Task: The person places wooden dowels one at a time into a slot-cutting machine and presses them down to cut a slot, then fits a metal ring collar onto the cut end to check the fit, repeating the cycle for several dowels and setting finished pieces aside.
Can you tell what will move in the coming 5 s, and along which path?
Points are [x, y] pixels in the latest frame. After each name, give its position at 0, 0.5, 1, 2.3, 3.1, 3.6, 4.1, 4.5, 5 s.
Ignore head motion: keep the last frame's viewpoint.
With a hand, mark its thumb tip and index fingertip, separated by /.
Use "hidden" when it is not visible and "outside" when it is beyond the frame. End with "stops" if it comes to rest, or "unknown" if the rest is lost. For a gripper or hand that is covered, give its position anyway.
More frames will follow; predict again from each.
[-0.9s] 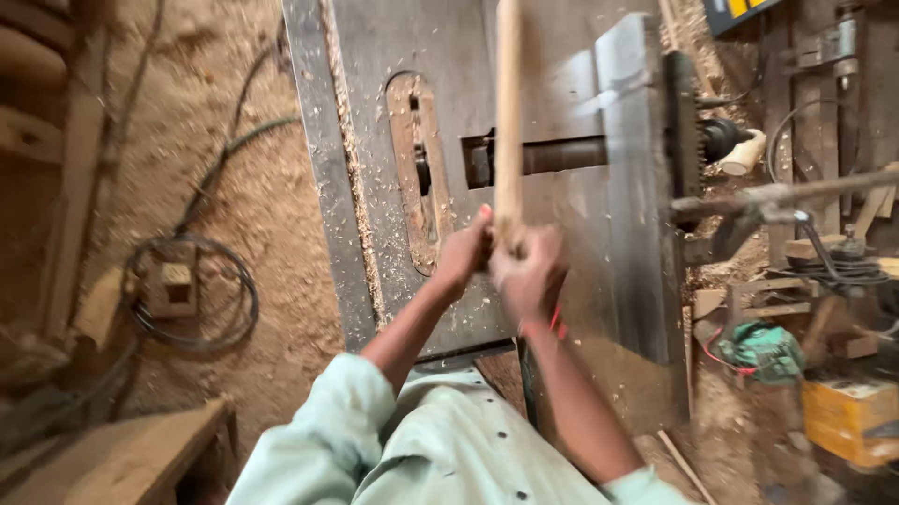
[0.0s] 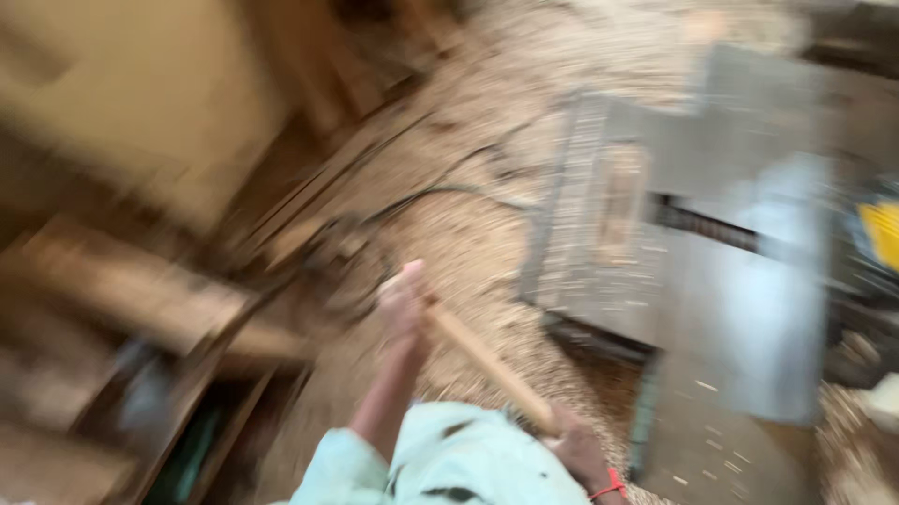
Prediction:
long wooden dowel handle: [486, 363] [380, 394] [325, 388] [385, 330] [375, 286] [389, 289] [373, 302] [366, 320] [359, 329]
metal axe head with ring collar: hidden [155, 374] [181, 367] [327, 322] [334, 306] [359, 328] [346, 344] [326, 374] [346, 383]
left hand: [416, 263]/[421, 280] [199, 390]/[177, 398] [200, 383]/[208, 388] [309, 338]/[306, 312] [336, 293]/[331, 280] [334, 303]/[317, 316] [325, 324]/[315, 325] [317, 358]/[314, 349] [340, 358]/[318, 370]
right hand: [537, 430]/[550, 403] [443, 462]/[449, 441] [383, 444]/[388, 422] [394, 487]/[403, 463] outside/[352, 493] [325, 454]/[345, 442] [322, 459]/[332, 432] [297, 501]/[321, 469] [334, 495]/[324, 467]

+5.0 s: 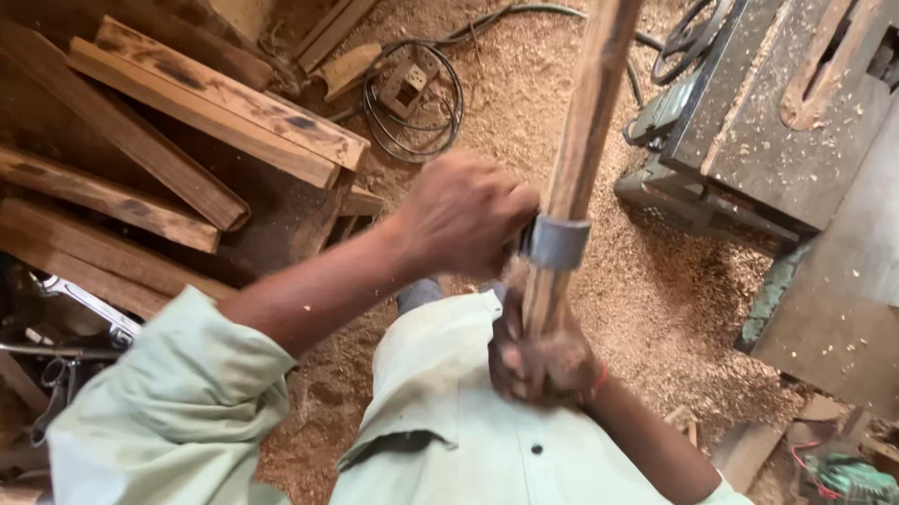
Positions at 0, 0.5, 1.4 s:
long wooden dowel handle: [573, 180] [537, 154] [417, 198]
metal axe head with ring collar: [551, 241] [536, 210] [446, 244]
left hand: [522, 211]/[501, 222] [474, 217]/[473, 225] [422, 276]/[411, 284]
right hand: [553, 356]/[522, 324] [517, 314]/[513, 287] [490, 332]/[476, 313]

